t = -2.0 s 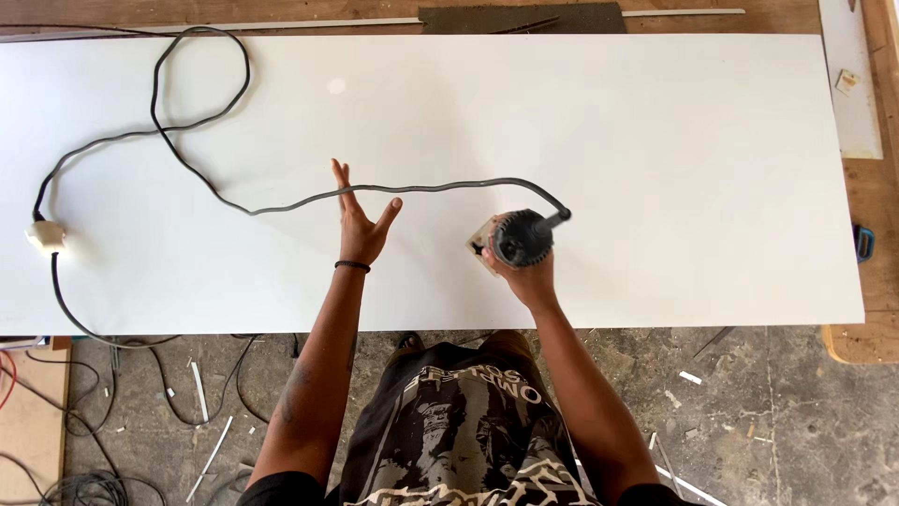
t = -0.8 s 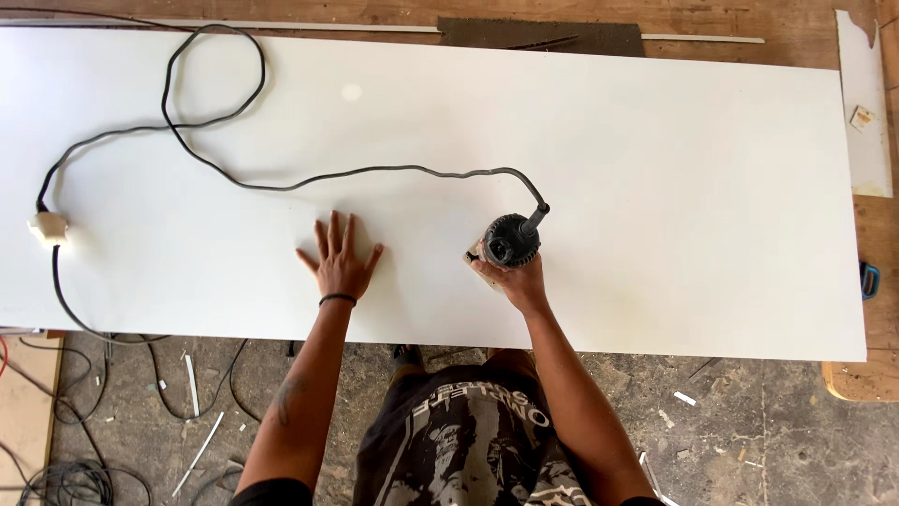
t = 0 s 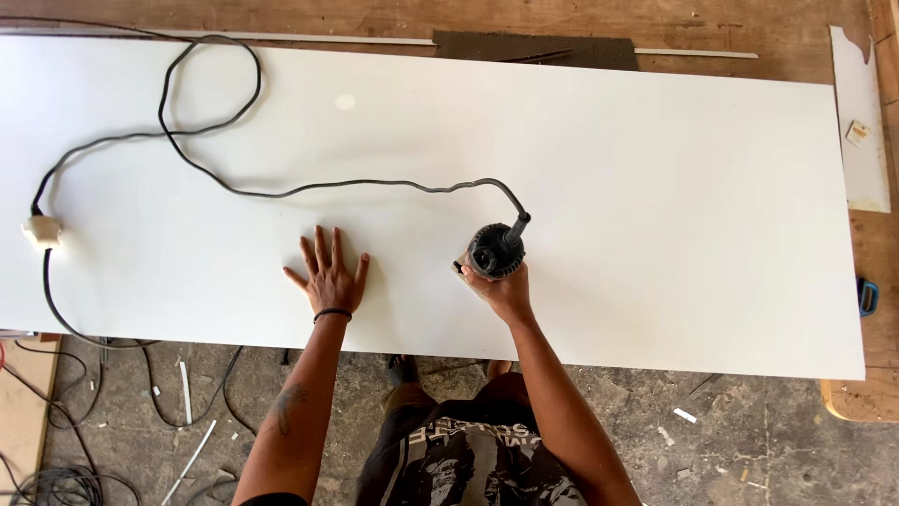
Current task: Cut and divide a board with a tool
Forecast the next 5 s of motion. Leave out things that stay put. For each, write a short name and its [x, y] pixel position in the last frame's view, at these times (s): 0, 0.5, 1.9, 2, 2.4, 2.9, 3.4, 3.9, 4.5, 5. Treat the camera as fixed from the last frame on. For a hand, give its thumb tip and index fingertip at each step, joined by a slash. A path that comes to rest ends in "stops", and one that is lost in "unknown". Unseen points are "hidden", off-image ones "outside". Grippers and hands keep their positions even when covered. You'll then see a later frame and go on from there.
black handheld trim router: [494, 252] [493, 256] [474, 265] [468, 265] [450, 262] [422, 261] [383, 258] [391, 261] [383, 259] [394, 213]
black power cord: [281, 195] [281, 195] [281, 195] [281, 195] [281, 195] [281, 195] [281, 195] [281, 195] [259, 133] [246, 154]
left hand: [364, 255]/[337, 230] [364, 258]/[336, 232] [343, 267]/[322, 235] [343, 268]/[322, 234] [342, 267]/[321, 233] [331, 263]/[319, 233] [315, 258]/[312, 234] [358, 228]/[367, 236] [314, 130]/[266, 71] [291, 160]/[261, 94]
right hand: [460, 270]/[470, 255] [463, 273]/[473, 258] [435, 278]/[443, 267] [432, 277]/[440, 266] [419, 272]/[433, 258] [388, 272]/[406, 255] [352, 265]/[370, 247] [358, 275]/[378, 253] [352, 258]/[380, 233] [357, 206]/[369, 204]

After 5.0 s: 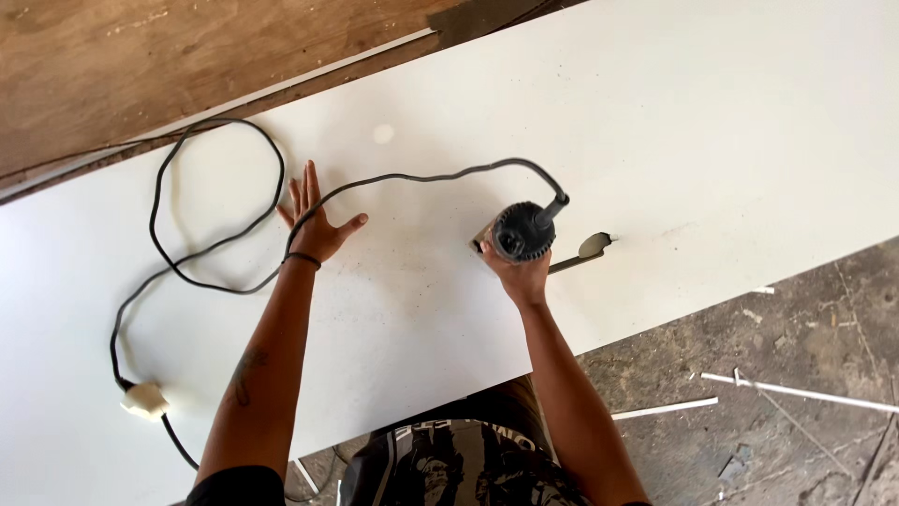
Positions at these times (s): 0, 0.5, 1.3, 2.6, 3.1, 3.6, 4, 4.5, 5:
black handheld trim router: [520, 233] [511, 205] [500, 197] [582, 167] [630, 150] [662, 139] [694, 129] [749, 109] [814, 91]
black power cord: [296, 229] [314, 213] [392, 163] stops
left hand: [371, 220]/[309, 164] [382, 201]/[345, 148] [376, 192]/[351, 153] [456, 174]/[430, 129] [498, 165]/[473, 118] [538, 150]/[506, 100] [564, 139]/[535, 86] [614, 134]/[595, 79] [663, 163]/[670, 101]
right hand: [475, 242]/[490, 234] [464, 209]/[482, 202] [471, 204]/[512, 185] [553, 171]/[592, 159] [604, 155]/[639, 144] [635, 147]/[676, 130] [667, 132]/[704, 122] [717, 113]/[754, 106] [772, 89]/[789, 88]

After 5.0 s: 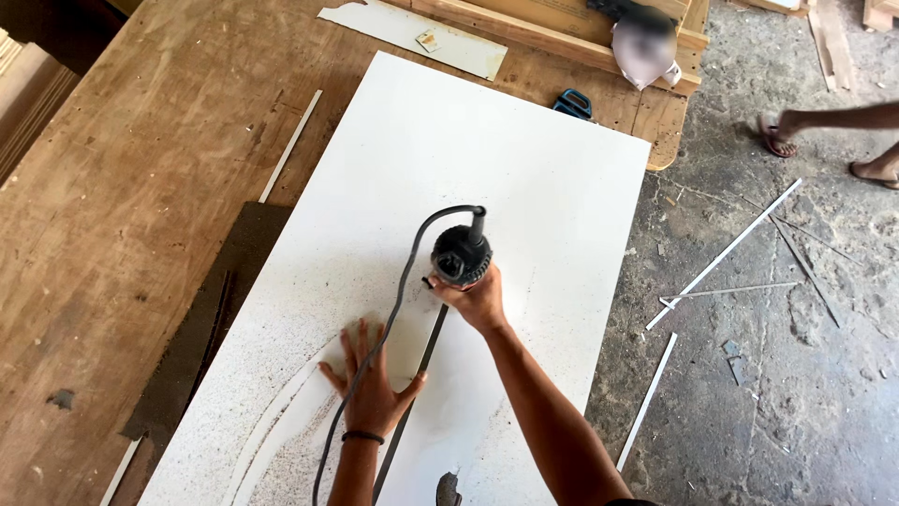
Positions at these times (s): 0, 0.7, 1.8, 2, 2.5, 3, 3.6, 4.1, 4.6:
black handheld trim router: [459, 256] [482, 207] [479, 207] [477, 206] [467, 213] [471, 208] [495, 212] [527, 226] [547, 232]
left hand: [426, 374]/[380, 325] [429, 356]/[395, 304] [426, 349]/[399, 303] [426, 347]/[398, 301] [453, 316]/[403, 297] [504, 361]/[476, 369] [504, 377]/[471, 401] stops
right hand: [431, 280]/[441, 269] [451, 228]/[458, 215] [451, 236]/[463, 212] [453, 237]/[459, 217] [465, 242]/[460, 205] [480, 246]/[474, 236] [503, 248]/[499, 239] [533, 257]/[525, 242] [546, 267]/[539, 257]

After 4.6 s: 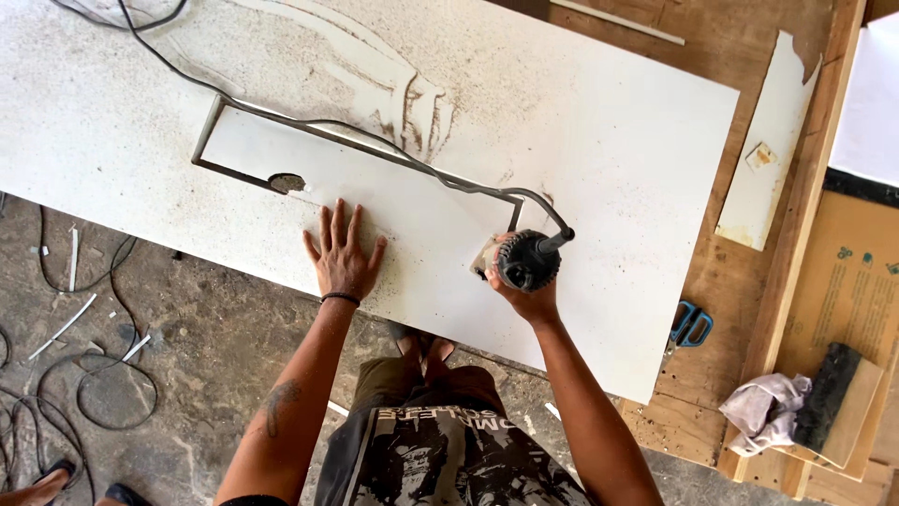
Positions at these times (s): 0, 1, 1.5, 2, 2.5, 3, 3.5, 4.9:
black handheld trim router: [525, 261] [522, 260] [517, 260] [487, 253] [439, 237] [381, 218] [310, 193] [216, 121]
left hand: [383, 239]/[360, 207] [365, 282]/[333, 306] [361, 292]/[334, 307] [361, 295]/[336, 308] [359, 299]/[334, 307] stops
right hand: [488, 262]/[497, 253] [492, 294]/[490, 252] [492, 296]/[485, 255] [464, 295]/[460, 272] [425, 270]/[427, 244] [372, 254]/[369, 235] [301, 239]/[297, 205] [202, 173]/[192, 132]

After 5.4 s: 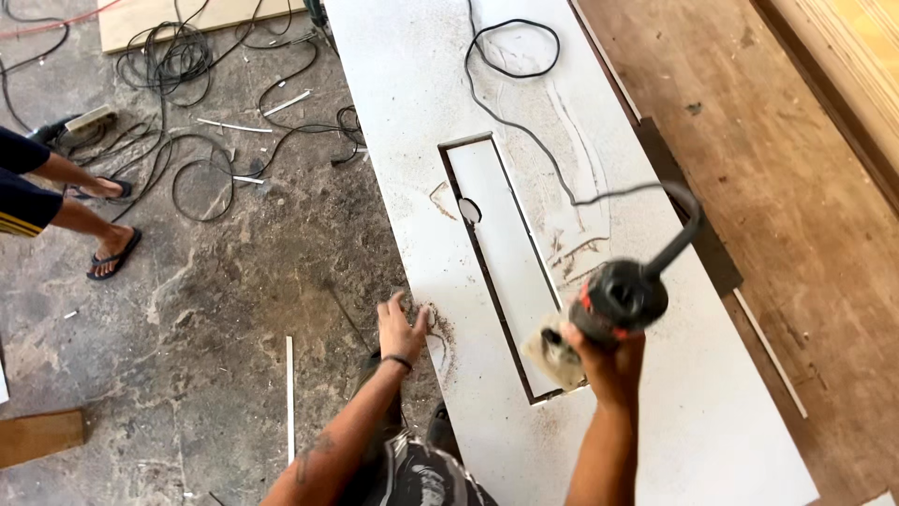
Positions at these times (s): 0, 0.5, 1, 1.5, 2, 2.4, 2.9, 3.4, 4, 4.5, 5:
black handheld trim router: [610, 309] [639, 349] [582, 235] [658, 277] [588, 247] [561, 258] [529, 315] [639, 392] [627, 380] [614, 376] [612, 366]
black power cord: [513, 125] [513, 125] [513, 125] [513, 125] [513, 125] [513, 125] [653, 93] [573, 195] [574, 206] [479, 149] [479, 149]
white rectangular laminate strip: [511, 261] [513, 257] [506, 244] [368, 64] [399, 40] [405, 48] stops
left hand: [424, 306]/[400, 293] [478, 217]/[503, 198] [472, 220]/[512, 202] outside [364, 31]/[350, 44] [495, 189]/[491, 199] [628, 42]/[664, 90] [602, 189]/[613, 195] [623, 232]/[610, 225] [559, 245]/[558, 238] [451, 258]/[441, 230]
right hand: [556, 321]/[586, 286] [583, 337]/[620, 331] [534, 218]/[570, 211] [595, 249]/[647, 252] [541, 227]/[576, 226] [512, 232]/[551, 233] [489, 293]/[519, 299] [603, 372]/[635, 372] [593, 365]/[623, 354] [576, 357]/[596, 351] [581, 351]/[600, 352]

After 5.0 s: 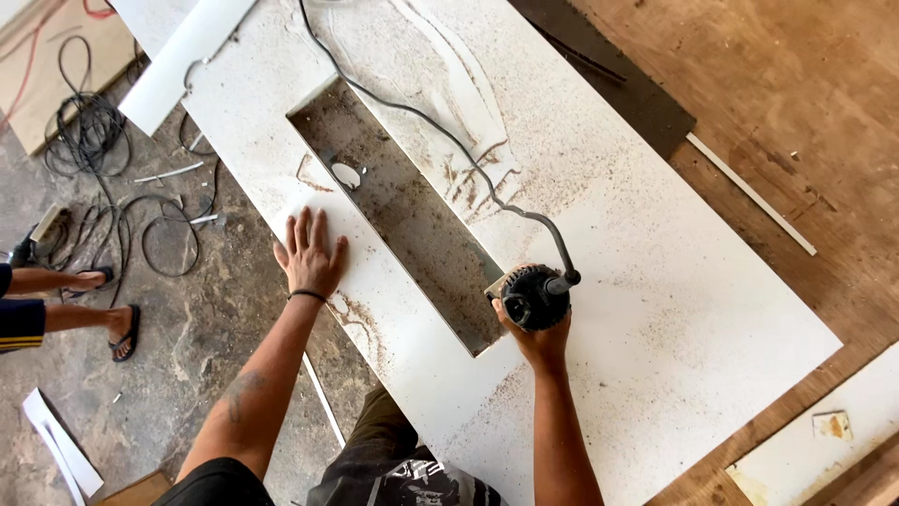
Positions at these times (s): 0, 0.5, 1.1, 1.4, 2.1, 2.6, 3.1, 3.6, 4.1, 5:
black handheld trim router: [534, 297] [505, 265] [478, 229] [457, 202] [417, 152] [384, 112] [358, 76] [338, 48] [333, 39] [324, 55]
left hand: [344, 237]/[324, 211] [335, 230]/[297, 212] [314, 200]/[281, 186] [304, 184]/[270, 169] [281, 140]/[249, 121] [269, 111]/[243, 90] [263, 91]/[242, 66] [262, 86]/[245, 58] [261, 86]/[244, 57] [285, 61]/[301, 30]
right hand: [494, 292]/[517, 285] [463, 274]/[491, 261] [441, 240]/[465, 225] [419, 214]/[446, 198] [379, 165]/[402, 148] [347, 124]/[366, 105] [323, 94]/[340, 71] [305, 67]/[317, 41] [302, 60]/[314, 33] [291, 50]/[306, 40]

